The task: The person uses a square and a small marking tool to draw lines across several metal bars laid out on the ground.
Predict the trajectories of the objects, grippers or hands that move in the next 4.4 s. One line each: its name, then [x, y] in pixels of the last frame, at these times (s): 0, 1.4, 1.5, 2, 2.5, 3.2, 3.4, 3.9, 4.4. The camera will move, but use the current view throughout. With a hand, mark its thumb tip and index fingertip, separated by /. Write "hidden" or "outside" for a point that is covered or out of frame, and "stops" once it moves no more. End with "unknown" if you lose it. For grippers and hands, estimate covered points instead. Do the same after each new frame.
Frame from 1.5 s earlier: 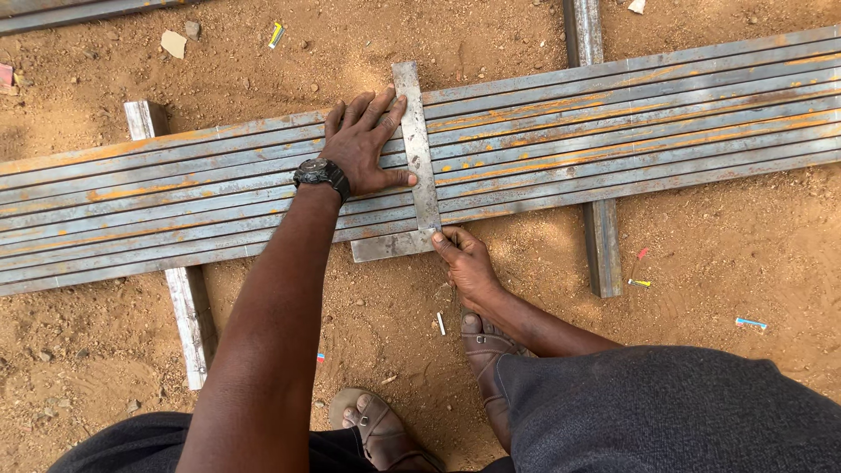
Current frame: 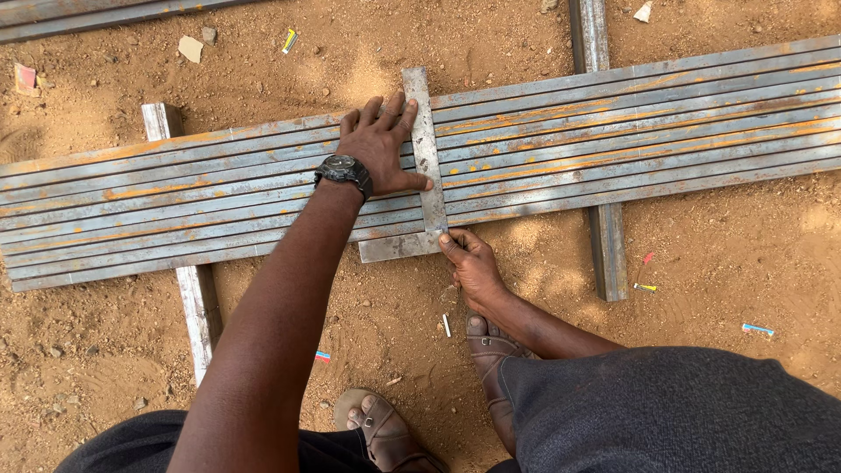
steel try square: [427, 160] [428, 162] [430, 163] [432, 155] [433, 152] [434, 150] stops
short hacksaw blade piece: hidden [465, 145] [461, 149] [448, 172] [468, 188] [460, 209] [466, 246] [478, 197] [457, 140]
left hand: [429, 192]/[411, 103] [431, 190]/[413, 93] [430, 191]/[414, 94] [431, 182]/[416, 86] [434, 181]/[414, 84] [435, 178]/[415, 82] [436, 176]/[417, 76] stops
right hand: [442, 238]/[438, 240] [453, 125]/[465, 94] [446, 120]/[455, 97] [442, 131]/[439, 116] [460, 159]/[462, 139] [455, 179]/[452, 165] [460, 216]/[459, 202] [471, 172]/[472, 154] [445, 104]/[447, 90]

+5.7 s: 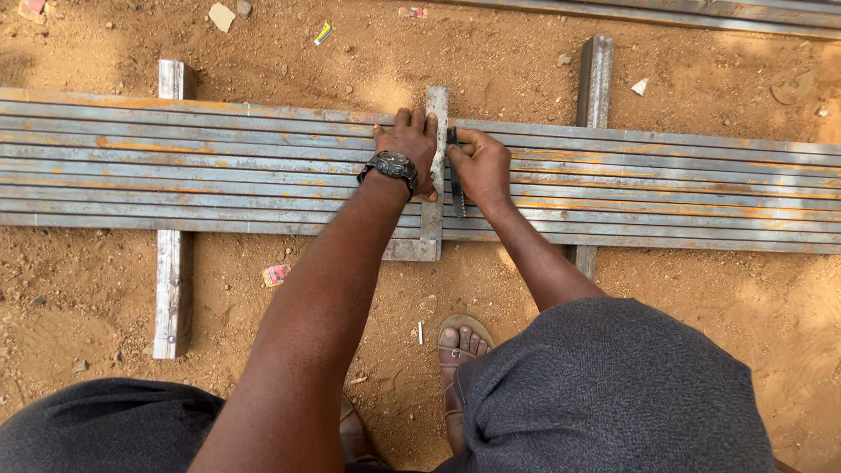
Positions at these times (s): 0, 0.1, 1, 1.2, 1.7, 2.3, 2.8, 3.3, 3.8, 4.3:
steel try square: [435, 177] [437, 175] [439, 181] [438, 177] [445, 169] [310, 141] [238, 148] [238, 145] [253, 149] [247, 142]
short hacksaw blade piece: [456, 177] [455, 175] [460, 271] [471, 257] [442, 286] [367, 332] hidden hidden hidden hidden
left hand: [432, 203]/[430, 114] [432, 202]/[430, 114] [435, 205]/[435, 113] [433, 197]/[434, 111] [434, 174]/[427, 144] [313, 189]/[306, 174] [218, 237]/[228, 196] [208, 220]/[222, 205] [216, 239]/[230, 206] [216, 236]/[226, 203]
right hand: [452, 149]/[460, 132] [449, 145]/[456, 129] [454, 248]/[455, 232] [469, 231]/[477, 216] [433, 234]/[434, 243] [315, 299]/[324, 278] [151, 369]/[186, 346] [291, 87]/[306, 76] [266, 76]/[264, 43] [256, 67]/[257, 34]

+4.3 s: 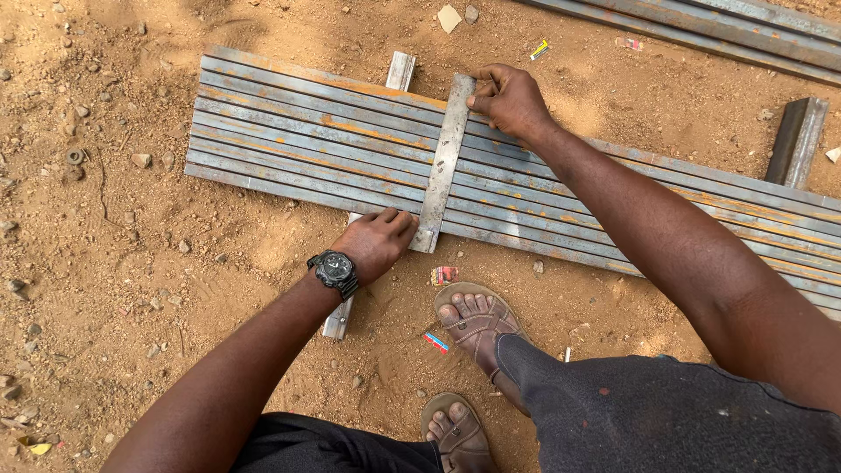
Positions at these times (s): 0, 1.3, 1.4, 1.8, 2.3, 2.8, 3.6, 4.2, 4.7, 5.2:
steel try square: [444, 167] [444, 170] [445, 171] [445, 172] [445, 174] [441, 176] [441, 180] [458, 194] stops
short hacksaw blade piece: hidden hidden hidden hidden hidden hidden hidden hidden [525, 175] [498, 206]
left hand: [396, 245]/[413, 217] [397, 250]/[408, 232] [395, 250]/[409, 232] [395, 251]/[410, 233] [396, 252]/[410, 235] [395, 252]/[411, 226] [390, 253]/[408, 232] [465, 191]/[458, 116] [469, 196]/[461, 126] [468, 198]/[477, 126]
right hand: [469, 104]/[474, 75] [473, 103]/[472, 80] [473, 103]/[473, 81] [476, 105]/[477, 83] [470, 106]/[474, 88] [467, 107]/[471, 90] [466, 113]/[470, 94] [482, 128]/[486, 110] [512, 126]/[529, 100] [490, 178]/[501, 160]

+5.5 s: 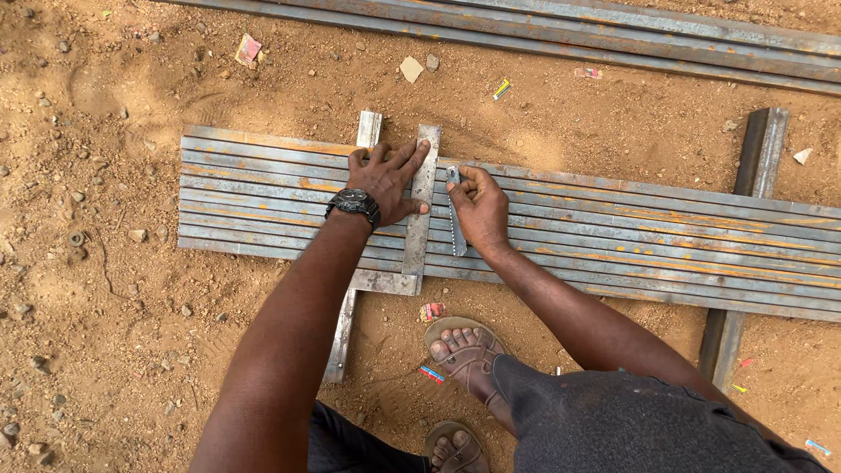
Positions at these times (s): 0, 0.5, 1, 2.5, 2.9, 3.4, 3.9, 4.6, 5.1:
short hacksaw blade piece: [456, 214] [458, 215] [459, 218] [440, 327] [461, 231] [438, 218] [442, 329] [440, 218] [449, 306]
right hand: [449, 187]/[461, 171] [452, 188]/[463, 172] [452, 191]/[461, 173] [431, 293]/[425, 277] [456, 205]/[464, 181] [434, 188]/[436, 173] [438, 295]/[434, 278] [438, 187]/[440, 171] [441, 276]/[440, 257]

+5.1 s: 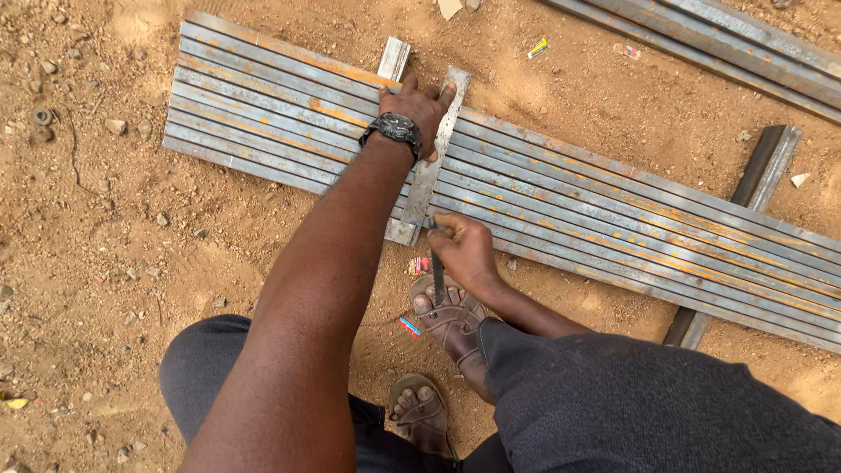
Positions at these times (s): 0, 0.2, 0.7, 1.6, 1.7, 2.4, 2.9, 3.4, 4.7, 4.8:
steel try square: [431, 160] [430, 166] [433, 162] [439, 160] [438, 156] [408, 74] [228, 1] [109, 192] [295, 50] [291, 40]
short hacksaw blade piece: [436, 264] [464, 196] [445, 182] [491, 258] [491, 257] [469, 203] [256, 141] [228, 223] hidden hidden
left hand: [431, 162]/[453, 87] [431, 164]/[451, 90] [433, 163]/[454, 89] [436, 171]/[426, 130] [427, 205]/[410, 177] [407, 210]/[379, 170] [55, 93]/[161, 71] [142, 192]/[189, 174] [306, 133]/[317, 139] [303, 132]/[313, 140]
right hand: [435, 233]/[437, 214] [466, 169]/[476, 151] [453, 151]/[452, 139] [488, 231]/[495, 207] [487, 231]/[492, 207] [450, 228]/[453, 180] [271, 190]/[208, 88] [167, 262]/[139, 206] [324, 168]/[302, 127] [322, 167]/[304, 125]

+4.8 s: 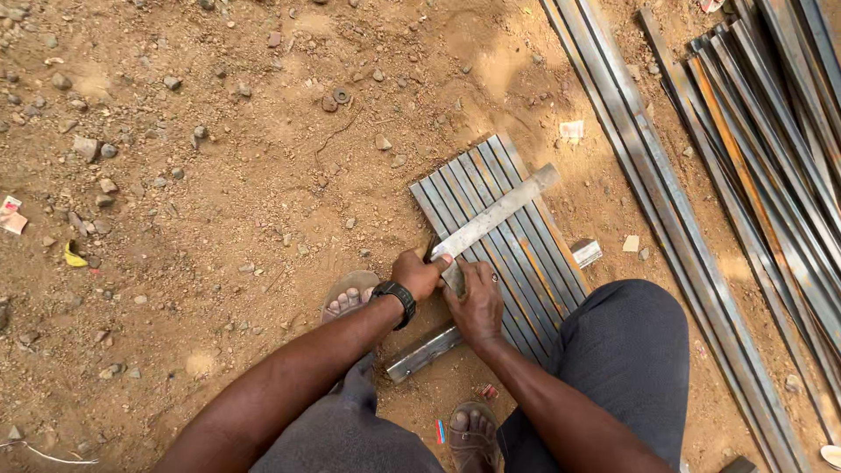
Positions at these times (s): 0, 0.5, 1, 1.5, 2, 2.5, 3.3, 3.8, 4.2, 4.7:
steel try square: [490, 218] [483, 209] [485, 205] [489, 201] [487, 205] [475, 205] [478, 208] stops
left hand: [447, 260]/[440, 263] [443, 246]/[438, 246] [439, 238]/[442, 233] [440, 233]/[443, 231] [438, 238]/[439, 239] [434, 236]/[436, 236] [434, 241]/[435, 242] [435, 242]/[437, 243] [434, 245]/[435, 248] [433, 247]/[431, 251]
right hand: [448, 292]/[461, 263] [455, 237]/[507, 188] [457, 228]/[510, 183] [458, 223]/[519, 183] [474, 216]/[516, 189] [497, 185]/[547, 161] [500, 191]/[543, 174] [505, 192]/[543, 175] [505, 194]/[541, 180] [504, 195]/[543, 183]

